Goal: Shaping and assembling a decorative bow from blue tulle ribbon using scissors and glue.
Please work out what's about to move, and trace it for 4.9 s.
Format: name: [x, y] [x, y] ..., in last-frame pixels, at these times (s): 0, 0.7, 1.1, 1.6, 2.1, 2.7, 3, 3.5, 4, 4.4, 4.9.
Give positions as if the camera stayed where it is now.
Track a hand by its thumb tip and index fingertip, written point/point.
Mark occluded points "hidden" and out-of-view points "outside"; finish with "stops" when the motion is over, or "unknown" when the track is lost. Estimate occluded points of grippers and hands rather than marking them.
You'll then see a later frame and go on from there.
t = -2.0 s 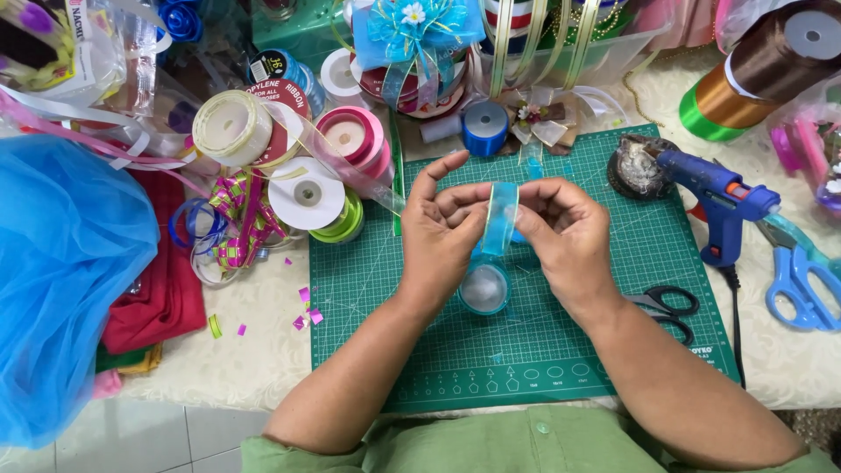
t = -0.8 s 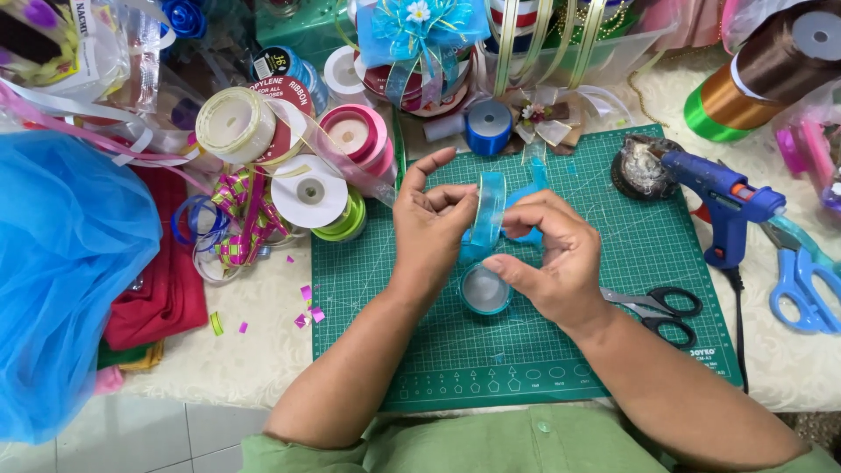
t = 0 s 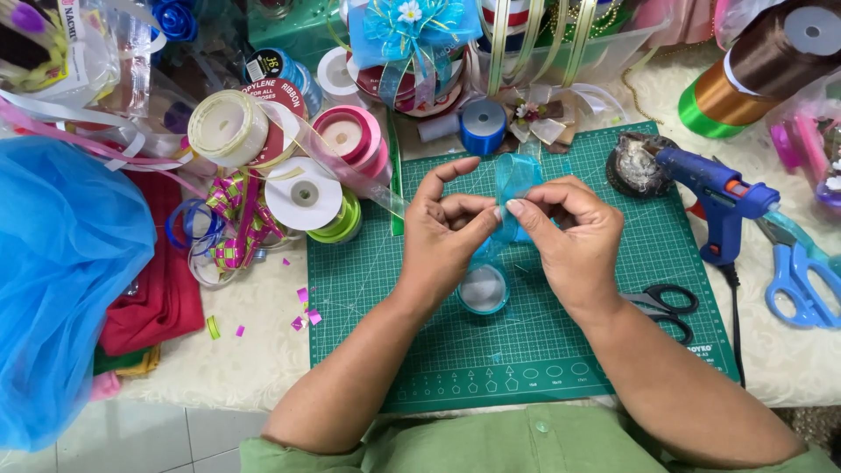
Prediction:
sheer turquoise gold-edged ribbon piece: [507, 208] [508, 211] [512, 212] [506, 209] [508, 207] [506, 210] [508, 211] [505, 214] [465, 215] [452, 210] [453, 206]
black-handled scissors: [653, 306] [653, 306] [653, 306] [653, 306] [653, 306] [653, 306] [653, 306] [653, 306] [631, 301] [638, 310] [570, 373]
left hand: [498, 214]/[475, 162] [501, 220]/[479, 154] [506, 218]/[481, 153] [494, 213]/[474, 148] [519, 223]/[509, 198] [505, 212]/[502, 209] [508, 213]/[503, 206] [507, 214]/[503, 214] [467, 213]/[462, 223] [452, 208]/[448, 218] [449, 208]/[433, 227]
right hand: [510, 198]/[520, 199] [510, 206]/[522, 211] [508, 207]/[523, 211] [505, 209]/[512, 210] [503, 206]/[510, 210] [506, 204]/[512, 210] [510, 200]/[515, 207] [508, 207]/[513, 211] [654, 320]/[654, 297] [677, 339]/[684, 313] [597, 442]/[575, 438]

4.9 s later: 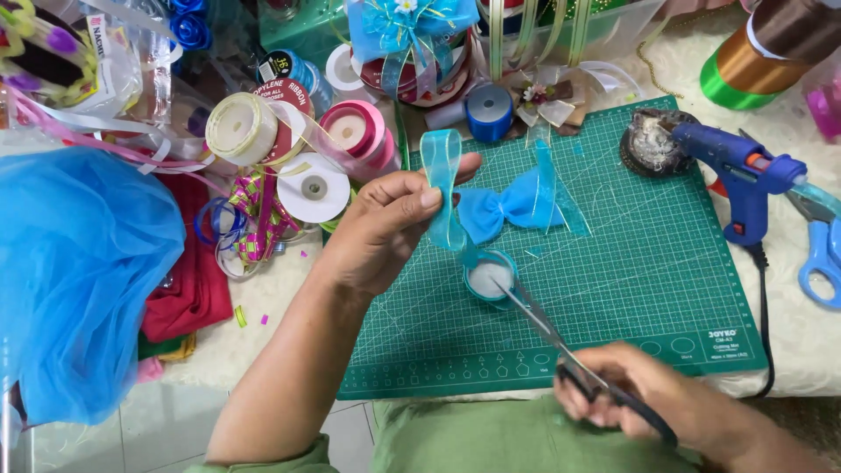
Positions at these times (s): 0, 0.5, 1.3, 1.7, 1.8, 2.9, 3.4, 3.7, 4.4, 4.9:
sheer turquoise gold-edged ribbon piece: [443, 192] [432, 220] [419, 304] [411, 312] [409, 313] [408, 311] [398, 302] [392, 297] [381, 286] [515, 184]
black-handled scissors: [568, 355] [516, 316] [506, 341] [506, 350] [507, 353] [540, 357] [657, 293] [652, 286] [635, 285] [635, 285]
turquoise ribbon spool: [490, 277] [490, 277] [490, 277] [490, 277] [490, 277] [490, 277] [493, 272] [489, 272] [354, 288] [350, 281]
left hand: [439, 194]/[424, 214] [428, 226]/[423, 239] [400, 287]/[434, 288] [397, 292]/[428, 297] [395, 292]/[427, 297] [418, 303]/[420, 295] [482, 324]/[478, 332] [477, 299]/[470, 306] [384, 302]/[380, 303] [513, 189]/[514, 188]
right hand: [598, 424]/[579, 421] [577, 355]/[542, 399] [568, 388]/[556, 428] [565, 398]/[565, 433] [564, 401]/[566, 435] [588, 413]/[595, 431] [689, 334]/[718, 313] [680, 271]/[678, 257] [637, 198]/[625, 199] [587, 169]/[582, 174]

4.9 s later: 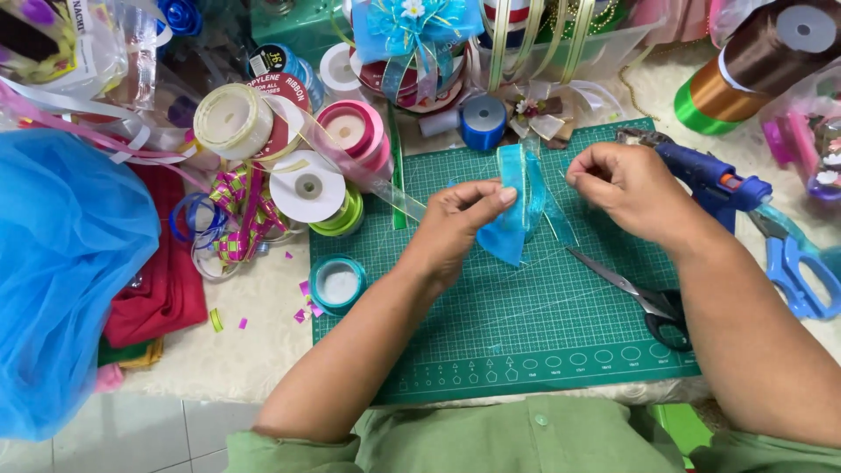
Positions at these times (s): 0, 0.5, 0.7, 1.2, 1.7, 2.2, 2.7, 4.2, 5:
sheer turquoise gold-edged ribbon piece: [515, 191] [535, 189] [531, 185] [531, 196] [532, 198] [509, 181] [524, 188] [506, 175] [510, 181]
thin gold wire tie: hidden [554, 220] [553, 214] [554, 215] [556, 216] [558, 217] [554, 210] [512, 195] [511, 197]
left hand: [514, 195]/[513, 195] [543, 191]/[540, 198] [528, 188]/[527, 195] [542, 197]/[534, 205] [543, 198]/[537, 204] [505, 182]/[500, 193] [525, 195]/[519, 204] [505, 174]/[504, 180] [504, 181]/[503, 187]
right hand: [579, 180]/[574, 185] [547, 173]/[543, 181] [537, 174]/[535, 179] [531, 188]/[524, 184] [534, 187]/[533, 191] [540, 189]/[538, 182] [543, 171]/[542, 168] [526, 192]/[523, 182] [529, 210]/[519, 180]

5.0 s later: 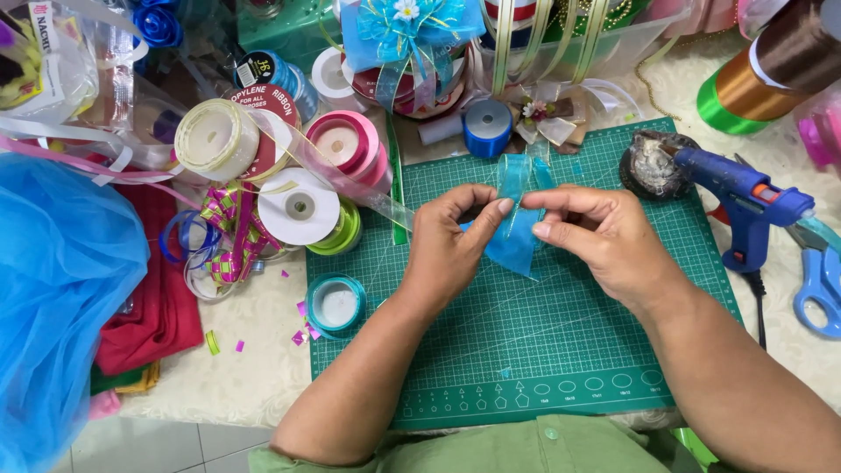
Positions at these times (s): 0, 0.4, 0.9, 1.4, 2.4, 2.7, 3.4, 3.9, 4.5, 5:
sheer turquoise gold-edged ribbon piece: [513, 202] [516, 203] [522, 205] [524, 206] [513, 226] [514, 227] [520, 216] stops
thin gold wire tie: [514, 218] [526, 215] [526, 211] [522, 210] hidden hidden hidden hidden [530, 210] hidden
left hand: [506, 204]/[505, 209] [508, 203]/[506, 207] [507, 202]/[505, 205] [507, 204]/[502, 204] [515, 234]/[512, 240] [514, 232]/[516, 238] [519, 221]/[520, 205] [509, 224]/[507, 221] [515, 219]/[516, 216] [505, 219]/[510, 216]
right hand: [534, 233]/[522, 201] [536, 232]/[523, 203] [537, 228]/[522, 203] [538, 228]/[523, 209] [543, 250]/[522, 236] [545, 252]/[524, 237] [544, 241]/[527, 225] stops

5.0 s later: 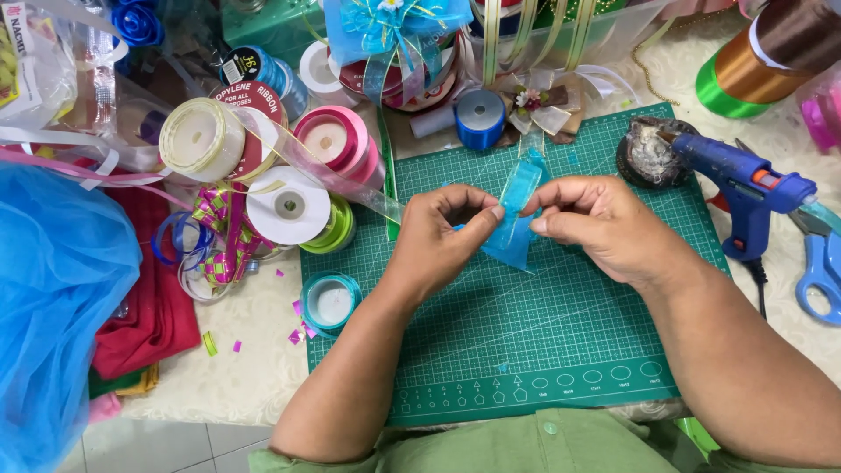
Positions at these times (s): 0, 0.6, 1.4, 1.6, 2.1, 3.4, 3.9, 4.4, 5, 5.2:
sheer turquoise gold-edged ribbon piece: [513, 209] [517, 206] [524, 204] [524, 202] [515, 213] [516, 213] [519, 214] [526, 184] [524, 202] [533, 228]
left hand: [495, 214]/[500, 210] [498, 212]/[503, 208] [498, 205]/[501, 203] [500, 203]/[500, 202] [498, 213]/[503, 209] [505, 210]/[510, 216] [509, 213]/[513, 217] [513, 199]/[468, 141] [507, 211]/[464, 146] [520, 231]/[474, 144]
right hand: [532, 230]/[519, 214] [534, 228]/[525, 218] [533, 223]/[517, 209] [536, 220]/[523, 210] [537, 228]/[518, 213] [532, 227]/[514, 210] [527, 226]/[515, 215] [518, 206]/[530, 189] [508, 219]/[525, 186] [568, 181]/[521, 183]

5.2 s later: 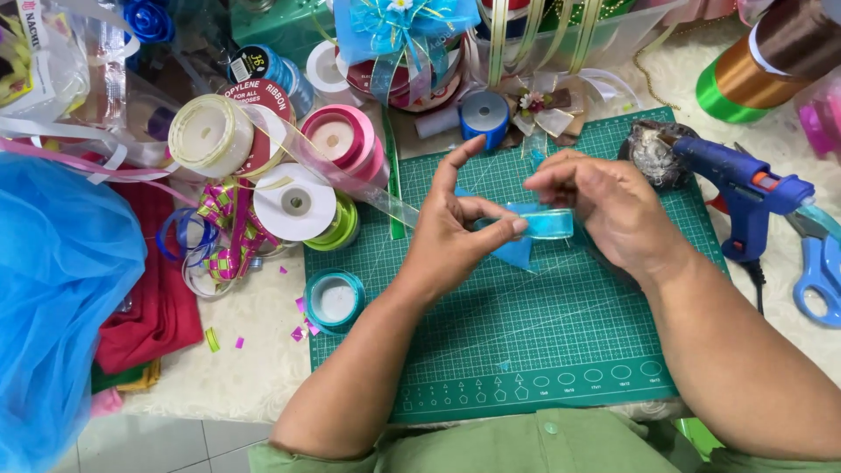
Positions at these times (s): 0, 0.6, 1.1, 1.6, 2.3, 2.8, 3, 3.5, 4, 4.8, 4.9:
sheer turquoise gold-edged ribbon piece: [539, 225] [544, 253] [541, 251] [544, 269] [546, 264] [547, 268] [545, 258] [534, 221] [516, 212] stops
thin gold wire tie: [562, 236] [530, 239] [523, 257] [520, 273] [530, 243] [532, 236] [528, 233] [513, 218] [521, 216] [515, 219] [515, 219]
left hand: [527, 228]/[482, 142] [531, 254]/[515, 162] [524, 253]/[512, 166] [524, 266]/[521, 175] [525, 264]/[523, 177] [527, 264]/[526, 181] [526, 257]/[520, 172] [518, 223]/[489, 148] [505, 208]/[468, 143] [508, 211]/[474, 147] [509, 211]/[475, 149]
right hand: [575, 179]/[527, 181] [526, 213]/[527, 222] [527, 222]/[526, 221] [518, 248]/[524, 253] [537, 196]/[533, 195] [538, 190]/[534, 188] [528, 201]/[528, 194] [532, 201]/[519, 187] [520, 214]/[513, 196] [515, 215]/[515, 212] [516, 214]/[515, 213]

